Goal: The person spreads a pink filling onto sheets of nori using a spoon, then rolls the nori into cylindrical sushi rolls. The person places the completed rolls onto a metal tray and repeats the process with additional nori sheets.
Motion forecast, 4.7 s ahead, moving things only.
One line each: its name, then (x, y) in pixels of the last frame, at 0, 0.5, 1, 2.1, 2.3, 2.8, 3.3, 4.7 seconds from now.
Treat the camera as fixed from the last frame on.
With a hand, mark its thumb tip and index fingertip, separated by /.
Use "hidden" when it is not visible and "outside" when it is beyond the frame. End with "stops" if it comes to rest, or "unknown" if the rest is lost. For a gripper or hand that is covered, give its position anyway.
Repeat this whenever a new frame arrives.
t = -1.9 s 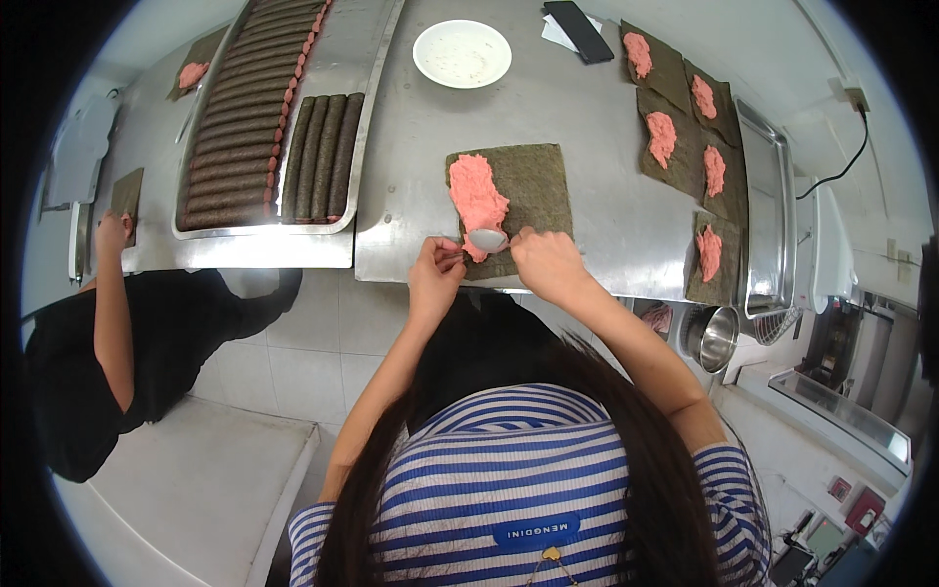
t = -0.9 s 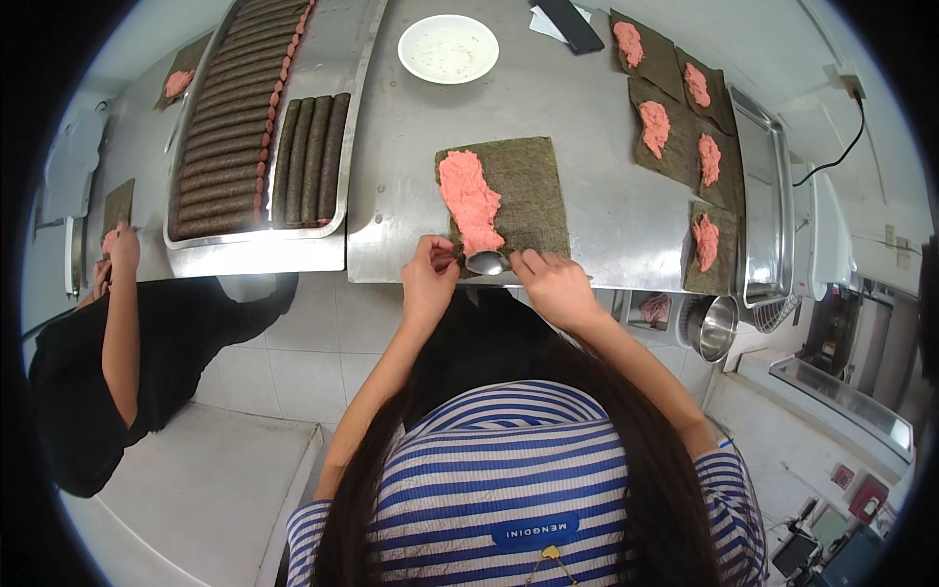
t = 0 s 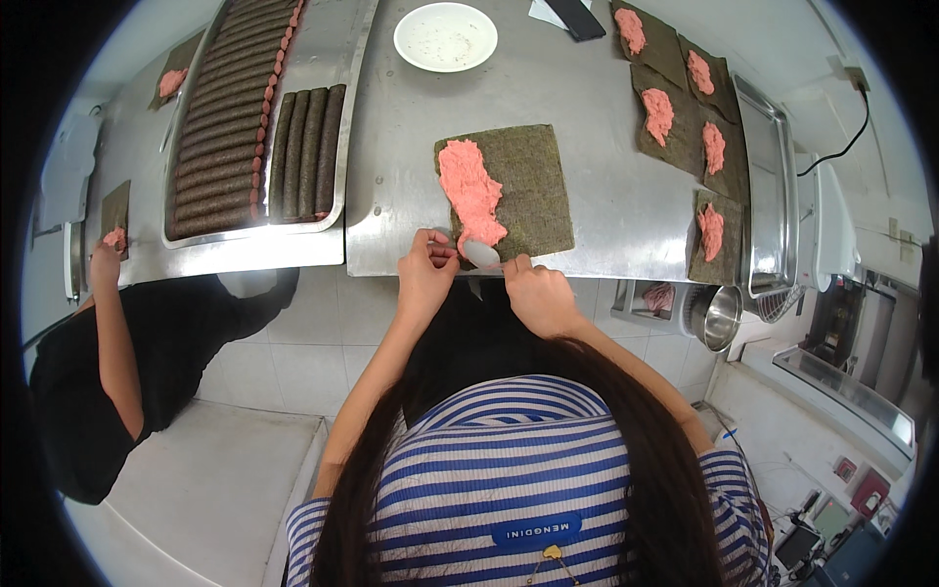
metal spoon: (489, 258) (494, 206) (476, 203) (487, 238) (487, 207) (494, 247) (523, 250) (505, 157)
right hand: (517, 283)/(520, 278) (534, 226)/(532, 219) (506, 213)/(511, 212) (525, 241)/(524, 235) (521, 223)/(523, 218) (529, 260)/(528, 255) (556, 256)/(553, 254) (544, 169)/(524, 159)

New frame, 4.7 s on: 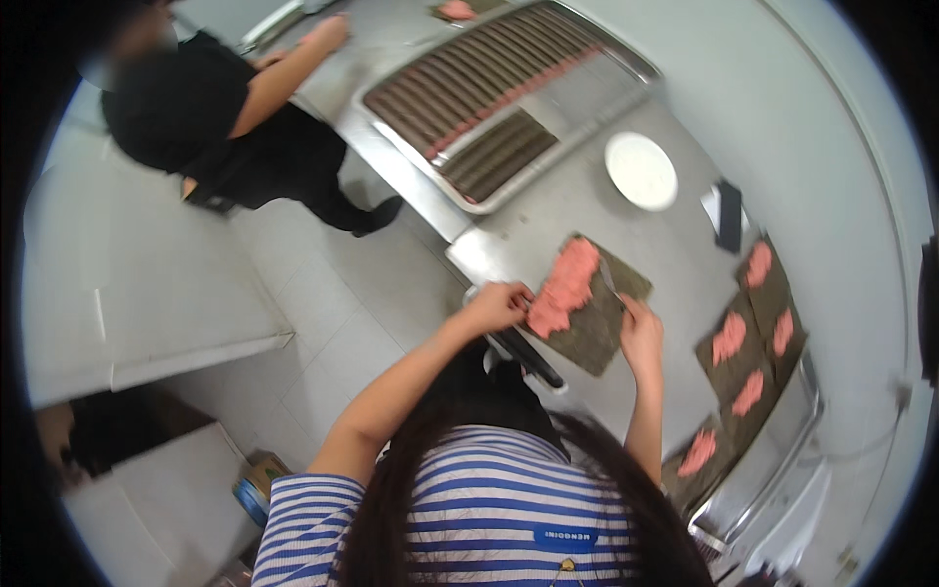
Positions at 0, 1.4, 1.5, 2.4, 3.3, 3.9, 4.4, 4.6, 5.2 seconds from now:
metal spoon: (612, 283) (566, 355) (569, 353) (550, 349) (575, 297) (603, 260) (584, 275) (602, 273) (601, 257)
left hand: (520, 313)/(528, 299) (525, 318)/(533, 309) (525, 318)/(534, 309) (519, 319)/(529, 310) (518, 322)/(527, 313) (520, 317)/(528, 309) (573, 238)/(571, 236) stops
right hand: (628, 313)/(622, 296) (579, 388)/(580, 371) (579, 389)/(581, 369) (559, 380)/(563, 365) (588, 324)/(593, 309) (621, 289)/(619, 272) (598, 302)/(599, 289) (616, 299)/(613, 285) (612, 280)/(612, 279)

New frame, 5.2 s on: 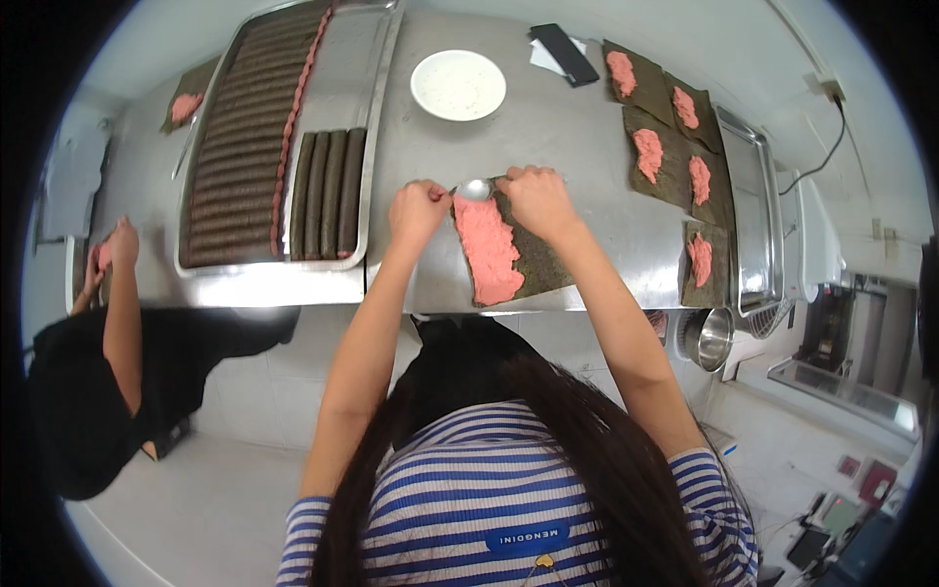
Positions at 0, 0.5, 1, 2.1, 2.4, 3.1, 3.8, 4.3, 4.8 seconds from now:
metal spoon: (483, 188) hidden hidden (484, 194) (477, 197) (487, 200) (484, 186) (457, 198) (496, 191)
nori sheet with pink filling: (511, 239) (485, 231) (494, 232) (510, 240) stops
left hand: (442, 200)/(436, 197) (422, 183)/(415, 182) (428, 182)/(425, 180) (432, 194)/(429, 186) stops
right hand: (509, 197)/(509, 195) (501, 195)/(499, 190) (519, 219)/(513, 203) (515, 218)/(503, 205) (503, 209)/(505, 210) (516, 201)/(518, 198) (500, 209)/(505, 205) (480, 221)/(481, 215) (520, 204)/(519, 199)

